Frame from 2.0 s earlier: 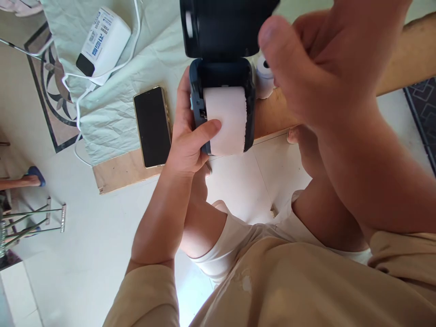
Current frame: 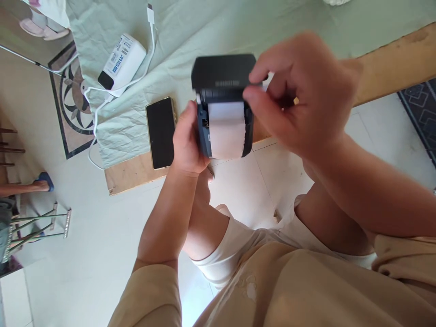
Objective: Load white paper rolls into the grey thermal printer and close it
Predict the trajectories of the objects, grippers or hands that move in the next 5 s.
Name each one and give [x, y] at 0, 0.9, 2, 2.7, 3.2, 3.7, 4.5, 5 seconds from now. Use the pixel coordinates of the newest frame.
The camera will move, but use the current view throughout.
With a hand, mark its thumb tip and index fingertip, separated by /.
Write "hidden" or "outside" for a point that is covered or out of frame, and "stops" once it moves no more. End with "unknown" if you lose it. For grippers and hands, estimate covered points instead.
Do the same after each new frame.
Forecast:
grey thermal printer: [225, 107] [216, 99] [216, 98] [224, 103] [224, 100] [229, 101] [227, 114] [226, 115]
white paper roll with wide core: [226, 123] hidden [314, 46] stops
white paper roll with narrow core: [263, 86] [263, 86] [263, 86] [246, 65] [226, 107] [231, 121] [230, 147] [229, 146]
left hand: [191, 91]/[220, 98] [187, 93]/[217, 96] [187, 92]/[215, 93] [207, 102]/[212, 92] [206, 103]/[211, 94] [230, 131]/[208, 81] [218, 115]/[221, 102] [216, 114]/[221, 103]

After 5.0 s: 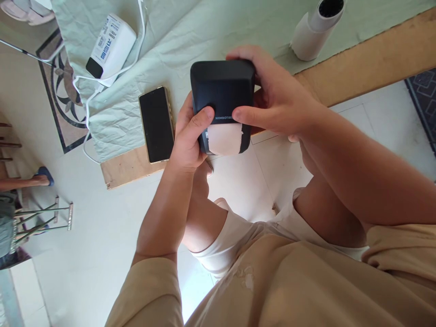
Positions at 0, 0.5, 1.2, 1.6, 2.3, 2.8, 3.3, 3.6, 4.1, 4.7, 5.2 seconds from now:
grey thermal printer: [222, 105] [222, 104] [225, 94] [229, 96] [218, 93] [220, 90] [222, 90] [222, 101] [219, 94] [216, 98] [220, 107]
white paper roll with wide core: [317, 29] [317, 29] [317, 29] [317, 29] [317, 29] [297, 20] [267, 6] [224, 75] [217, 112] [221, 128] [223, 140]
white paper roll with narrow core: [225, 139] [225, 135] [227, 107] [231, 107] [264, 68] stops
left hand: [211, 104]/[217, 93] [185, 87]/[212, 96] [194, 85]/[220, 88] [200, 87]/[215, 82] [187, 85]/[200, 70] [186, 81]/[205, 75] [187, 84]/[201, 68] [200, 94]/[200, 75] [212, 107]/[201, 77] [211, 112]/[198, 75] [216, 109]/[210, 80]
right hand: [234, 115]/[223, 63] [237, 106]/[232, 55] [246, 70]/[235, 67] [238, 109]/[223, 85] [268, 78]/[272, 31] unknown

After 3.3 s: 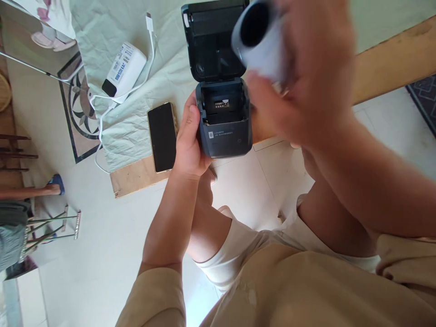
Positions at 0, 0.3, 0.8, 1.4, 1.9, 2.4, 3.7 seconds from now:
grey thermal printer: [223, 105] [224, 114] [221, 109] [219, 113] [222, 120] [223, 116] [220, 105]
white paper roll with wide core: [260, 41] [225, 94] [219, 127] [223, 141] [225, 152] [226, 145] [341, 3]
left hand: [192, 101]/[205, 87] [204, 110]/[204, 94] [214, 121]/[205, 95] [214, 126]/[202, 93] [218, 124]/[213, 97] [190, 102]/[214, 101] [191, 104]/[215, 103]
right hand: [263, 73]/[248, 6] [236, 100]/[224, 88] [230, 112]/[230, 112] [236, 110]/[234, 115] [236, 120]/[212, 93] [242, 126]/[213, 90] outside

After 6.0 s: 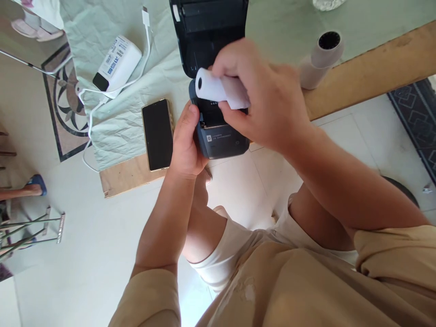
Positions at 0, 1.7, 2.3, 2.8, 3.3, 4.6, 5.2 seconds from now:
grey thermal printer: [219, 111] [219, 116] [222, 117] [224, 107] [229, 108] [219, 102] [221, 101]
white paper roll with wide core: [322, 59] [322, 59] [322, 59] [322, 59] [322, 59] [320, 59] [334, 37]
white paper roll with narrow core: [221, 88] [226, 146] [228, 143] [226, 120] [230, 117] [259, 83] [259, 83]
left hand: [191, 101]/[210, 101] [207, 113]/[210, 100] [187, 101]/[217, 102] [190, 97]/[214, 104] [204, 105]/[222, 104] [190, 98]/[211, 92] [193, 96]/[211, 90]
right hand: [232, 100]/[214, 79] [232, 117]/[224, 78] [231, 114]/[228, 74] [240, 91]/[245, 59] [238, 113]/[230, 102] [321, 65]/outside [328, 59]/outside

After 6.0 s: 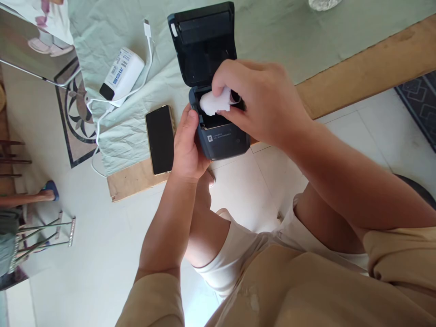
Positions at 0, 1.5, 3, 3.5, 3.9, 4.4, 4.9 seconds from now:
grey thermal printer: [218, 113] [215, 108] [219, 121] [221, 120] [221, 109] stops
white paper roll with wide core: [218, 100] [215, 122] [227, 143] [224, 143] [225, 117] [225, 119] outside
left hand: [191, 104]/[207, 98] [212, 119]/[207, 113] [194, 108]/[212, 108] [193, 106]/[208, 108] [195, 107]/[215, 103] [197, 108]/[213, 106] [195, 107]/[212, 107]
right hand: [229, 104]/[217, 97] [232, 135]/[220, 139] [236, 115]/[217, 98] [243, 128]/[215, 99] [238, 82]/[225, 75] [235, 117]/[216, 98] outside

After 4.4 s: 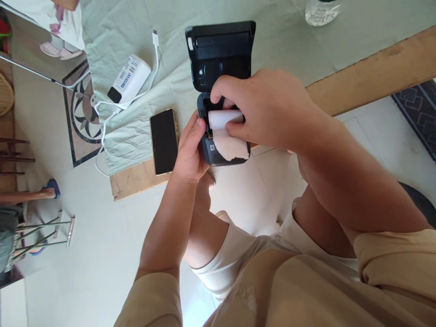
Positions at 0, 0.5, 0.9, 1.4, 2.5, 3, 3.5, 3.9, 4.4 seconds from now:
grey thermal printer: [223, 114] [221, 113] [223, 112] [222, 112] [220, 115] [222, 114] [223, 115] [222, 125] [222, 127]
white paper roll with wide core: [225, 124] [343, 11] [315, 43] [310, 52] stops
white paper roll with narrow core: [258, 89] [258, 89] [258, 89] [254, 89] [221, 117] [225, 130] [226, 133] [230, 151] [230, 156]
left hand: [199, 113]/[215, 111] [197, 111]/[214, 112] [194, 109]/[215, 112] [196, 109]/[216, 109] [206, 116]/[214, 116] [219, 126]/[215, 115] [228, 145]/[211, 111] [224, 142]/[212, 119] [216, 127]/[216, 111]
right hand: [235, 121]/[217, 103] outside [301, 70]/[308, 37] [250, 99]/[241, 75] [231, 111]/[223, 117] [248, 112]/[238, 104] [261, 66]/[257, 16] [233, 133]/[229, 101] [232, 137]/[220, 93]

